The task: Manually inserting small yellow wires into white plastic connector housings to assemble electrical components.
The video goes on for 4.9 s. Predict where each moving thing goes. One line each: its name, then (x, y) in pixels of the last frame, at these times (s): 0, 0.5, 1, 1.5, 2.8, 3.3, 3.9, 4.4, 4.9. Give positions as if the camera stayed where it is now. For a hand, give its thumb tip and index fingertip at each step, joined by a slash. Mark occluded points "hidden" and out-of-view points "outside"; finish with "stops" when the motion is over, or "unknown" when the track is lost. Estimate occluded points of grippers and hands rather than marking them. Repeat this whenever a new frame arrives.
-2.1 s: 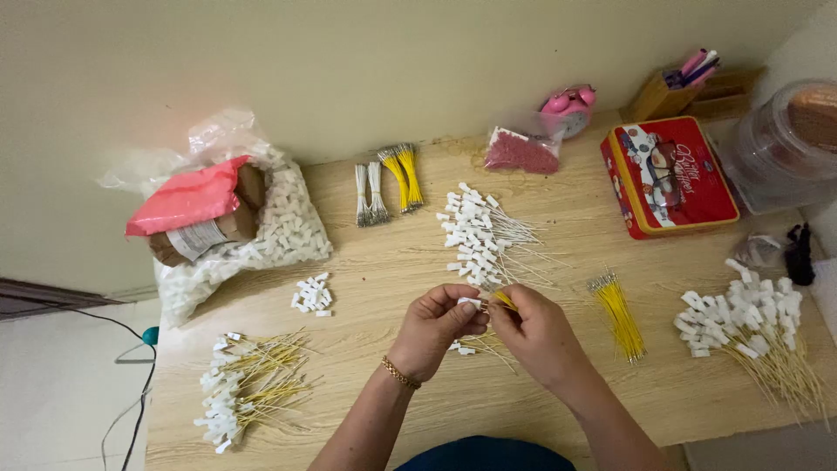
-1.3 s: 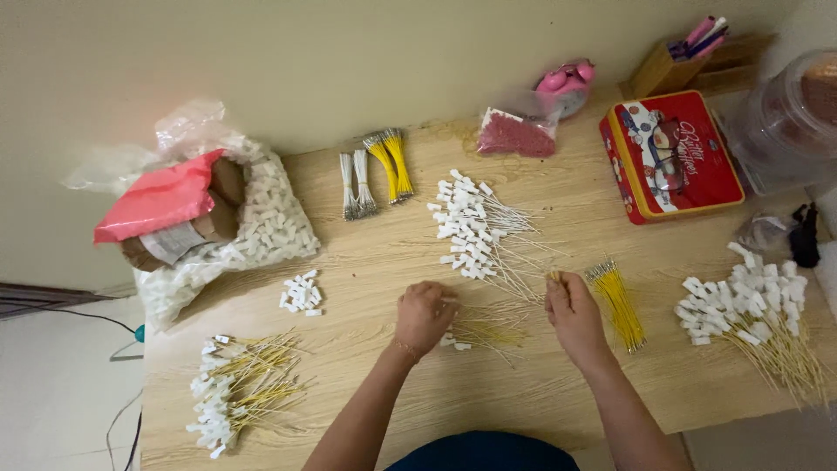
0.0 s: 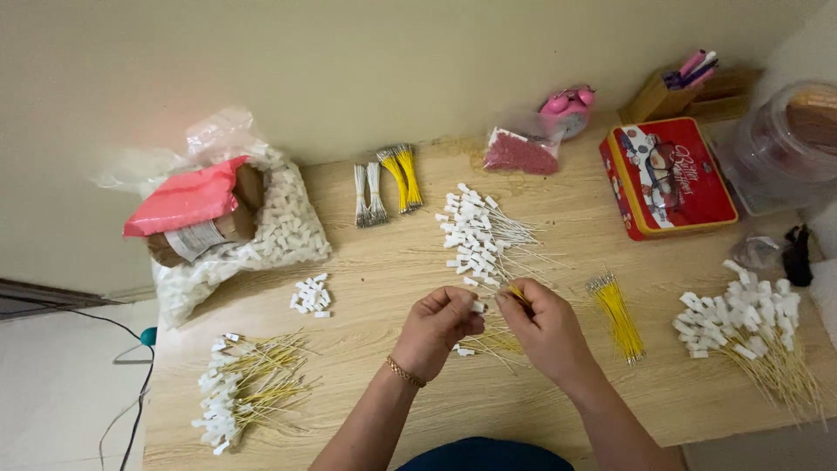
small bunch of yellow wires: (518, 297) (512, 300) (516, 303) (509, 305) (549, 282) (533, 290) (515, 309) (507, 309) (495, 307)
white connector with wire: hidden hidden hidden hidden hidden (483, 283) (471, 308) stops
left hand: (467, 297)/(471, 299) (473, 303)/(473, 306) (458, 297)/(468, 296) (460, 299)/(466, 300) (479, 271)/(483, 265) (485, 294)/(482, 279) (464, 313)/(466, 298) stops
right hand: (502, 300)/(499, 304) (496, 307)/(492, 305) (498, 318)/(495, 310) (495, 319)/(492, 310) (545, 288)/(544, 289) (513, 300)/(512, 293) (500, 323)/(502, 316) (498, 322)/(499, 324) (484, 319)/(487, 322)

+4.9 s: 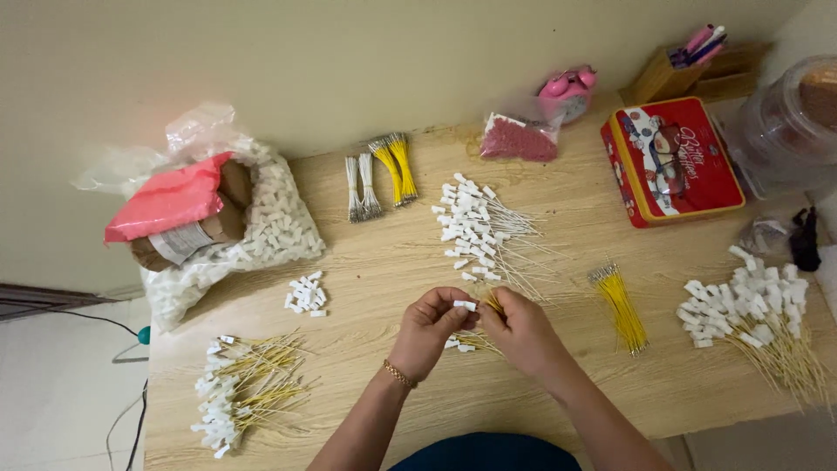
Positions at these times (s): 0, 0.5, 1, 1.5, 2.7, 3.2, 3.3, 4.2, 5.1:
small bunch of yellow wires: (493, 301) (557, 277) (522, 290) (511, 306) (503, 309) (497, 307) (495, 307) (561, 279) (502, 315)
white connector with wire: hidden hidden (469, 285) (464, 303) (473, 312) (477, 310) (477, 312) hidden hidden
left hand: (464, 310)/(465, 298) (467, 289)/(467, 277) (472, 295)/(474, 284) (455, 302)/(459, 292) (461, 307)/(467, 300) (469, 305)/(473, 300) (468, 308)/(472, 303) (492, 265)/(493, 258) (465, 312)/(470, 305)
right hand: (482, 313)/(485, 315) (555, 277)/(549, 280) (507, 301)/(504, 297) (497, 315)/(489, 313) (494, 321)/(490, 322) (487, 317)/(486, 317) (484, 319)/(488, 322) (542, 284)/(543, 279) (504, 323)/(501, 318)

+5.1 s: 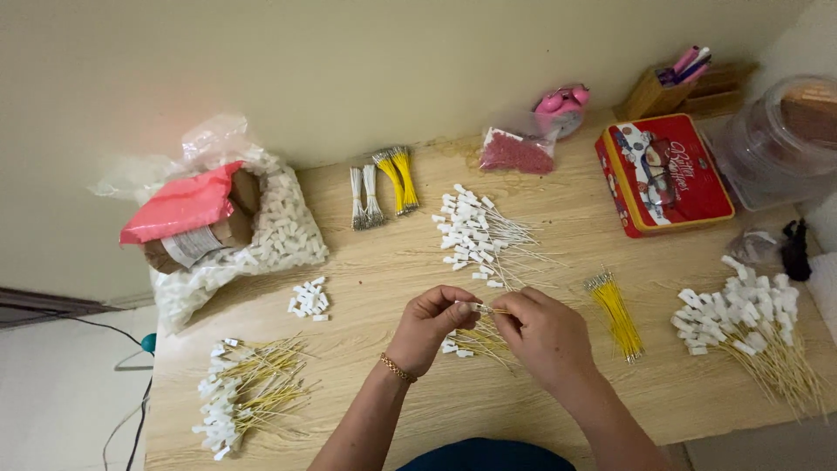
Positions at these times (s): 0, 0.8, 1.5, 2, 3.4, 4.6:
right hand: (502, 317)/(499, 312) (497, 319)/(497, 315) (482, 319)/(487, 321) (555, 293)/(551, 290) (498, 311)/(496, 319) (482, 325)/(485, 327)

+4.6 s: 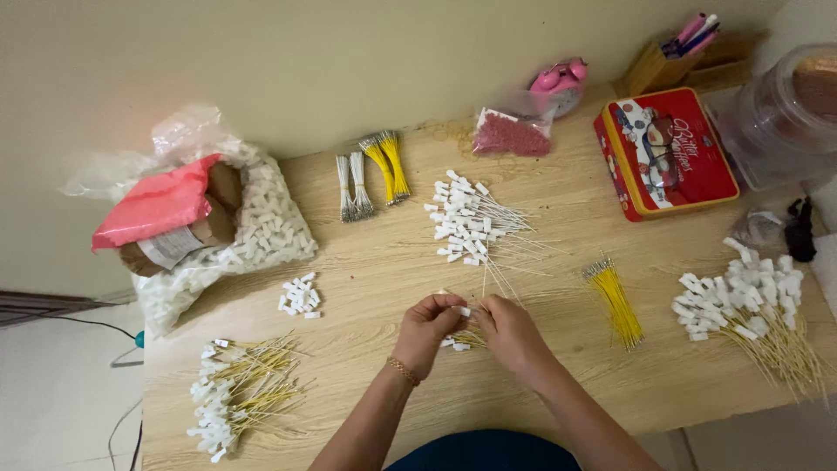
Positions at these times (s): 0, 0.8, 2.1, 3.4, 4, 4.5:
small bunch of yellow wires: hidden hidden hidden (601, 272) (648, 265) (609, 261)
white connector with wire: hidden (479, 254) (467, 296) hidden hidden hidden
left hand: (459, 312)/(458, 303) (470, 249)/(471, 241) (457, 296)/(460, 283) (441, 307)/(441, 300) (438, 305)/(439, 296) (463, 280)/(463, 270)
right hand: (476, 317)/(480, 318) (523, 294)/(518, 296) (486, 308)/(479, 292) (599, 281)/(615, 285) (645, 270)/(646, 271) (590, 265)/(588, 266)

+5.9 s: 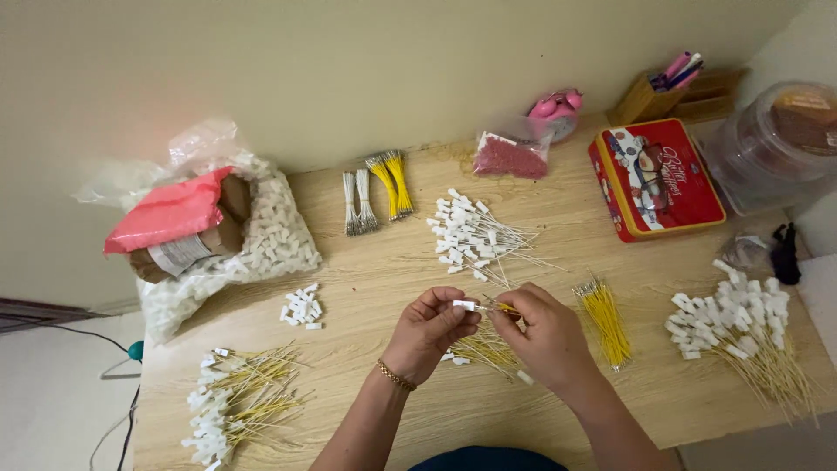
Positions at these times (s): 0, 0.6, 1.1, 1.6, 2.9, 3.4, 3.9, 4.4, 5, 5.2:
small bunch of yellow wires: (507, 309) (502, 306) (489, 307) (519, 352) (481, 364) (480, 376) (481, 361) (483, 354) (481, 351) (479, 348)
white connector with wire: (464, 305) (468, 307) (467, 315) (444, 327) hidden hidden hidden hidden hidden hidden
white connector with wire: (524, 377) (524, 377) hidden hidden (428, 357) (427, 349) (437, 353) (439, 357) (446, 357) (448, 353)
left hand: (458, 310)/(460, 296) (462, 313)/(465, 300) (465, 320)/(464, 310) (443, 336)/(445, 327) (422, 354)/(431, 349) (420, 344)/(433, 342) (432, 349)/(444, 345) (431, 348)/(445, 344) (437, 347)/(449, 344) (439, 342)/(451, 342)
right hand: (495, 317)/(497, 308) (491, 317)/(494, 308) (486, 317)/(487, 319) (514, 366)/(524, 359) (471, 372)/(470, 373) (455, 387)/(451, 374) (465, 368)/(463, 361) (469, 365)/(469, 362) (467, 363)/(469, 364) (466, 358)/(470, 368)

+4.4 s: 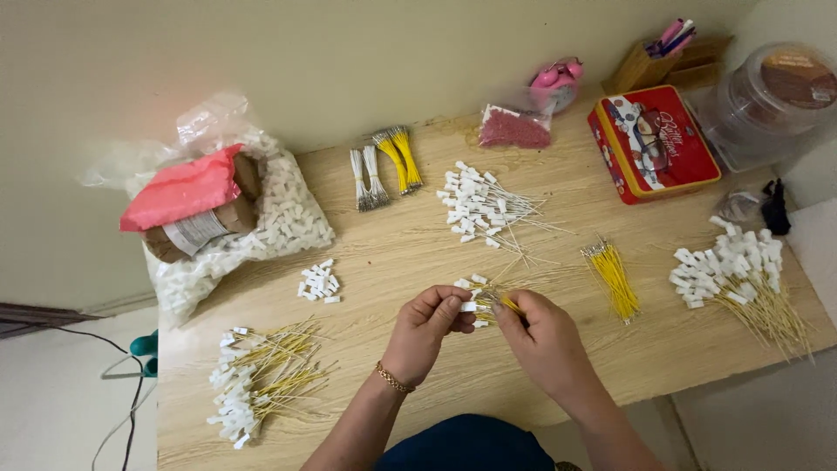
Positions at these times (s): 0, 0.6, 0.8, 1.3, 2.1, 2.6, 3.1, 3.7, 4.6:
small bunch of yellow wires: (509, 302) (506, 301) (502, 299) (557, 267) (544, 255) (511, 276) (529, 286) (528, 296) (544, 275)
white connector with wire: (468, 306) (474, 307) (475, 304) (480, 288) hidden hidden hidden hidden hidden
white connector with wire: hidden hidden hidden hidden hidden (485, 266) (487, 288) (495, 300) (480, 283)
left hand: (457, 301)/(469, 298) (462, 301)/(472, 298) (463, 297)/(474, 296) (478, 284)/(480, 283) (494, 234)/(489, 226) (491, 276)/(491, 273) (480, 285)/(482, 279) (484, 296)/(490, 293) (477, 287)/(473, 281)
right hand: (497, 312)/(495, 312) (492, 313)/(494, 315) (491, 309)/(495, 319) (547, 275)/(541, 285) (538, 263)/(538, 261) (502, 284)/(505, 280) (514, 294)/(509, 296) (513, 310)/(515, 310) (537, 278)/(532, 282)

